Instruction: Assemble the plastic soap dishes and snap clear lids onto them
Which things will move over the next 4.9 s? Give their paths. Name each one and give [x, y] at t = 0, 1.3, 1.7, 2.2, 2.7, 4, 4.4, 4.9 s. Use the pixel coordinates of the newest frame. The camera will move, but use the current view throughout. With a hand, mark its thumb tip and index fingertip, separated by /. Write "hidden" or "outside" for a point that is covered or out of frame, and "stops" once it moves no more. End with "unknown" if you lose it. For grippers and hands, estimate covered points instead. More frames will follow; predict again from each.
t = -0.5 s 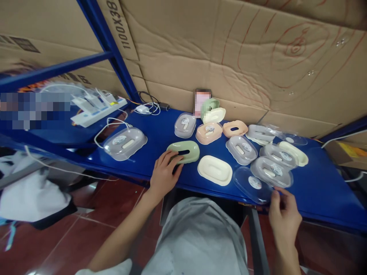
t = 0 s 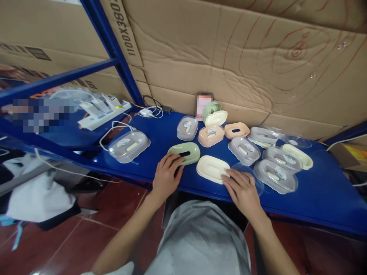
clear plastic lid with sticker: [248, 179] [244, 173] [213, 170] [213, 170] [212, 169] [166, 139] stops
green slotted soap dish: [185, 154] [210, 168] [212, 174] [211, 173] [210, 172] [165, 143] stops
gray soap dish with clear lid: [244, 150] [244, 150] [244, 150] [244, 150] [244, 150] [197, 153] stops
peach slotted soap dish: [236, 131] [236, 131] [236, 131] [236, 131] [236, 131] [235, 135] [235, 146] [226, 154]
left hand: [182, 165]/[185, 159] [201, 179]/[205, 168] [203, 185]/[205, 168] [203, 184]/[205, 172] [200, 180]/[200, 170] [198, 168]/[201, 160] [198, 169]/[201, 158] [197, 168]/[201, 154]
right hand: [226, 183]/[222, 177] [244, 185]/[247, 170] [219, 185]/[215, 170] [217, 187]/[213, 173] [218, 188]/[217, 170] [230, 139]/[230, 139] [249, 152]/[254, 142] [228, 127]/[227, 115]

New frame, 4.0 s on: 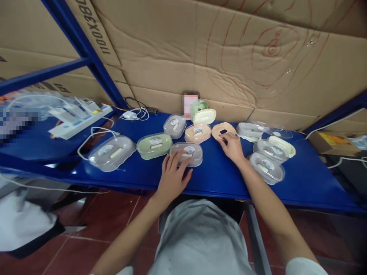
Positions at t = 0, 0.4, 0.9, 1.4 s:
peach slotted soap dish: [224, 132] [224, 143] [215, 152] [215, 152]
right hand: [219, 137]/[219, 137] [237, 148]/[242, 138] [217, 125]/[215, 113] [212, 120]/[211, 107]

